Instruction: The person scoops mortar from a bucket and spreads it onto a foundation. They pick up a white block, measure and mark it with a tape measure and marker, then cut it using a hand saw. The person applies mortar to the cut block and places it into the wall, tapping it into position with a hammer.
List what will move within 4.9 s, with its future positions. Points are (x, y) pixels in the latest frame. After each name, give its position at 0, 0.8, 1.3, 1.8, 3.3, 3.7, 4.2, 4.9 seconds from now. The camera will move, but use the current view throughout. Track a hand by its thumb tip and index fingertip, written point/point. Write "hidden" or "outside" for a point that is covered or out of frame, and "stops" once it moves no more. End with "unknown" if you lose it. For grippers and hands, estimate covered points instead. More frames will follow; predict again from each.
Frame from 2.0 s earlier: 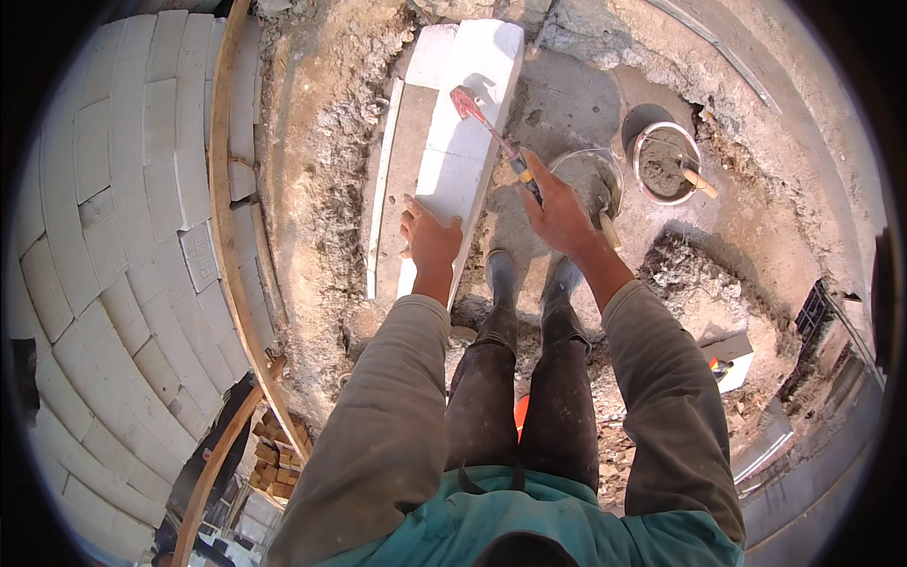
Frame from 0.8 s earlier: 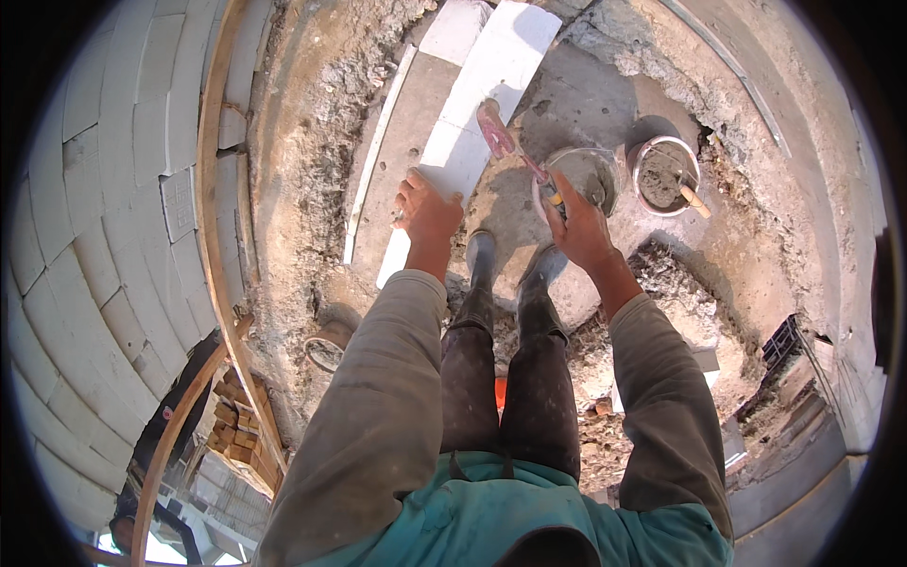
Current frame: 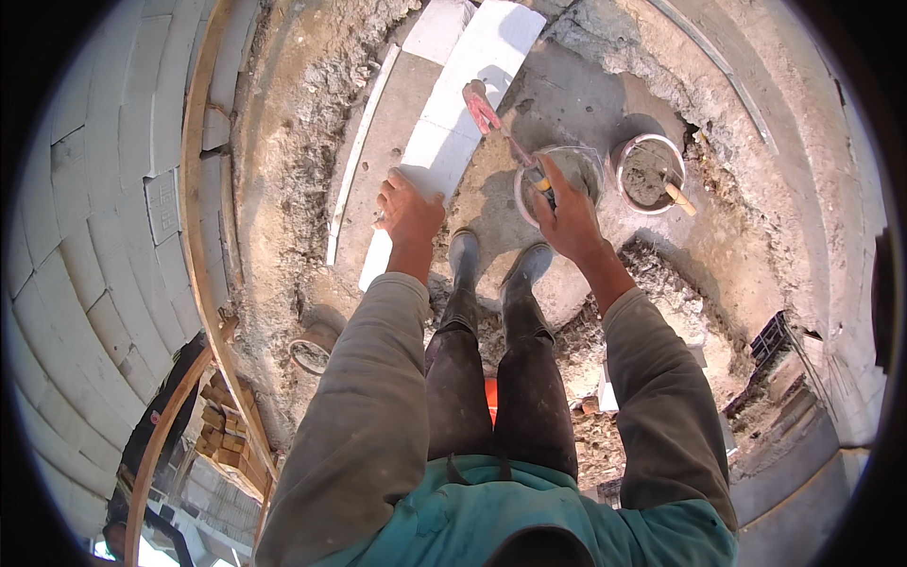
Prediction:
red claw hammer: (512, 142) (523, 164) (483, 220) (472, 237) (527, 193) (525, 158) (493, 151) (496, 165)
left hand: (439, 198)/(394, 173) (412, 253)/(370, 225) (410, 262)/(365, 243) (409, 261)/(369, 244) (423, 245)/(382, 235) (479, 383)/(479, 382) (487, 386)/(483, 384) (478, 377)/(480, 379)
right hand: (537, 194)/(543, 156) (543, 205)/(544, 174) (512, 255)/(513, 229) (502, 264)/(506, 247) (544, 232)/(548, 218) (548, 184)/(567, 185) (527, 165)/(548, 169) (524, 180)/(544, 185)

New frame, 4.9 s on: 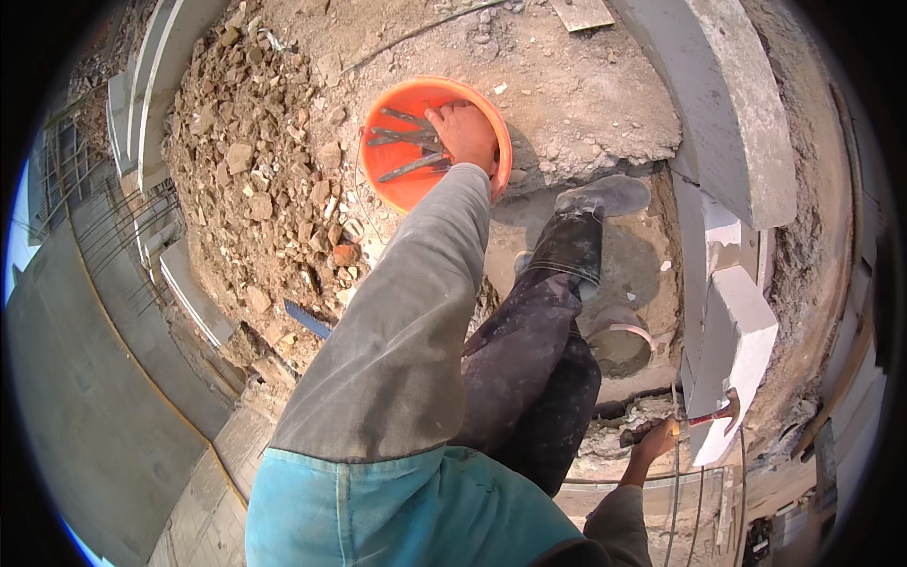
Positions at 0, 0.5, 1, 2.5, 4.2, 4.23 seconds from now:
red claw hammer: (694, 421) (685, 419) (675, 371) (620, 403) (668, 394) (669, 393)
left hand: (476, 119)/(465, 116) (448, 112)/(440, 112) (518, 315)/(522, 313) (758, 404)/(755, 398) (694, 405)/(691, 403) (695, 406)/(692, 403)
right hand: (673, 414)/(662, 422) (659, 410)/(649, 416) (650, 379)/(648, 380) (616, 411)/(604, 400) (672, 398)/(668, 385) (674, 397)/(671, 384)

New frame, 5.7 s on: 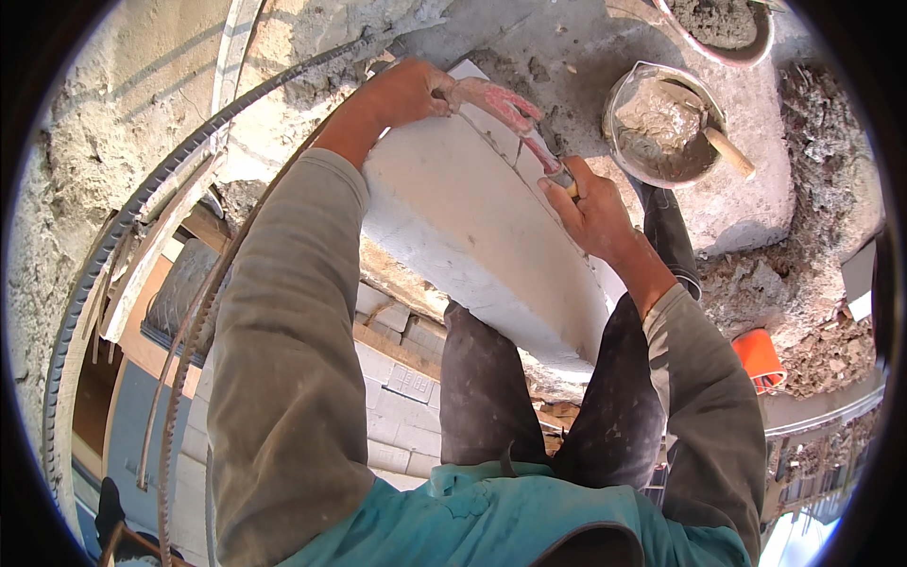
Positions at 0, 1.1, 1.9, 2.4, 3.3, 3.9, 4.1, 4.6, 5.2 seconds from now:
red claw hammer: (533, 142) (518, 147) (527, 147) (542, 135) (556, 130) (523, 146) (514, 137) (535, 137) (541, 139)
small metal nail: (441, 95) (436, 95) (424, 116) stops
left hand: (447, 108)/(453, 96) (422, 97)/(448, 103) (411, 219)/(334, 196) (422, 218)/(347, 186) (411, 201)/(357, 181) (401, 205)/(352, 173) (401, 209)/(349, 176) (400, 211)/(353, 179) (402, 204)/(351, 174)
right hand: (544, 185)/(559, 177) (538, 186)/(554, 180) (537, 187)/(549, 176) (544, 174)/(555, 171) (554, 178)/(564, 178) (531, 179)/(543, 187) (525, 162)/(531, 181) (537, 178)/(548, 187) (537, 188)/(553, 189)

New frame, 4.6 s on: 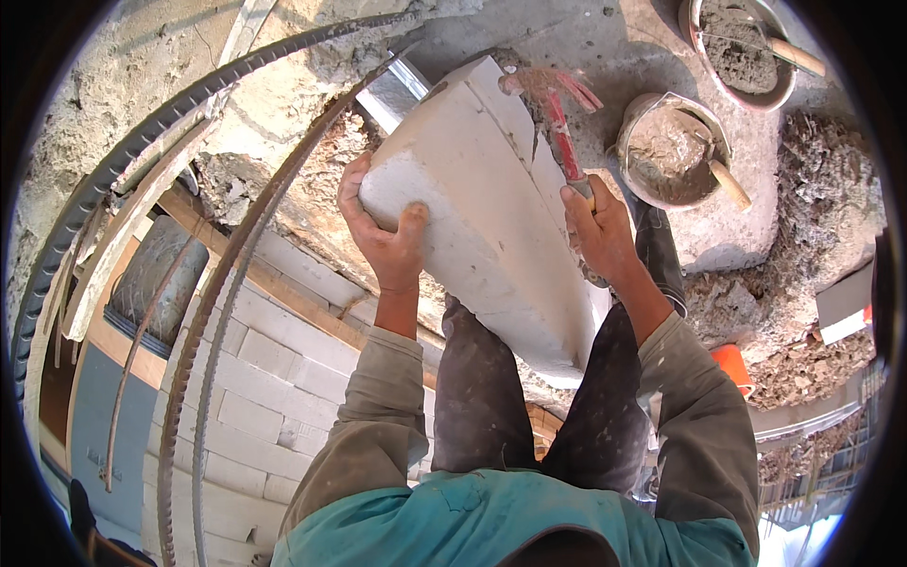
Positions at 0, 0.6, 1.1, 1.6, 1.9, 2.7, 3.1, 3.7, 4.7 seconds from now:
red claw hammer: (564, 147) (570, 150) (540, 157) (541, 155) (549, 159) (699, 239) (715, 248) (532, 193) (488, 310)
left hand: (415, 204)/(366, 163) (420, 197)/(368, 157) (418, 197)/(371, 158) (420, 196)/(370, 155) (424, 198)/(372, 157) (489, 249)/(413, 226) (498, 252)/(448, 253) (565, 263)/(521, 286) (556, 317)/(526, 327)
right hand: (562, 189)/(566, 198) (561, 199)/(572, 201) (551, 198)/(565, 191) (547, 193)/(563, 190) (550, 195)/(564, 196) (689, 276)/(689, 275) (720, 287)/(728, 277) (581, 222)/(584, 176) (488, 321)/(478, 300)

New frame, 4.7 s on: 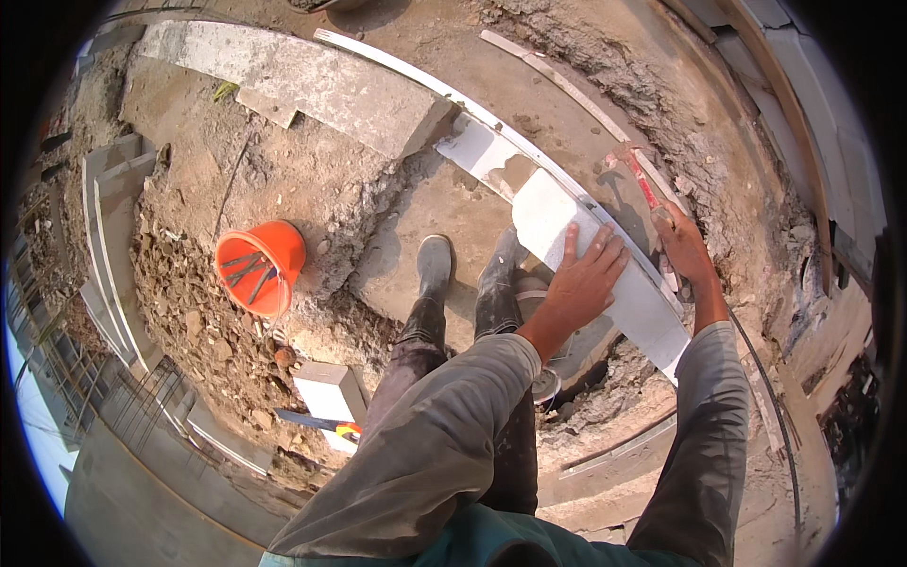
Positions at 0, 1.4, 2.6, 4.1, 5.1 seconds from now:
red claw hammer: (648, 194) (681, 205) (631, 209) (566, 166) (563, 163)
small metal nail: hidden hidden (407, 400) hidden (494, 182)
left hand: (612, 298)/(627, 253) (263, 260)/(262, 257) (388, 399)/(393, 391) (528, 190)/(528, 184) (585, 256)/(562, 205)
right hand: (657, 218)/(657, 201) (665, 230)/(682, 222) (633, 239)/(638, 221) (600, 178)/(579, 154) (594, 181)/(573, 154)

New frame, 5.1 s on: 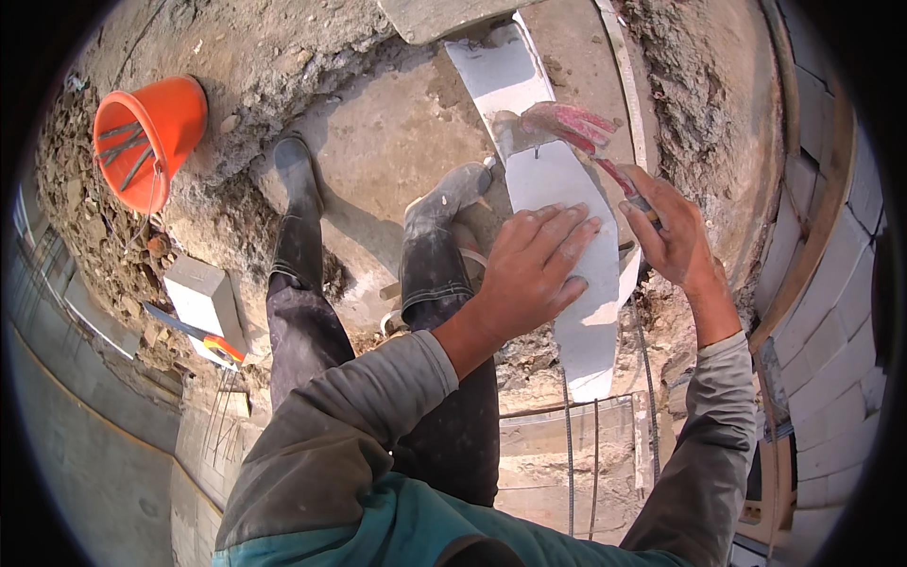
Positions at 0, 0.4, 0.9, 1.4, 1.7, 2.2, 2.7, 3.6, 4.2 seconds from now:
red claw hammer: (609, 167) (603, 175) (635, 151) (599, 168) (595, 166) (600, 160) (608, 136) (677, 208) hidden
left hand: (575, 285)/(591, 225) (575, 285)/(593, 224) (572, 285)/(590, 222) (570, 286)/(587, 224) (569, 288)/(588, 226) (570, 289)/(592, 226) (569, 290)/(591, 227) (570, 281)/(588, 219) (263, 274)/(244, 252)
right hand: (630, 211)/(629, 169) (636, 207)/(633, 168) (641, 202)/(649, 157) (627, 198)/(620, 163) (624, 191)/(611, 156) (632, 188)/(619, 160) (624, 177)/(619, 153) (684, 277)/(693, 209) unknown

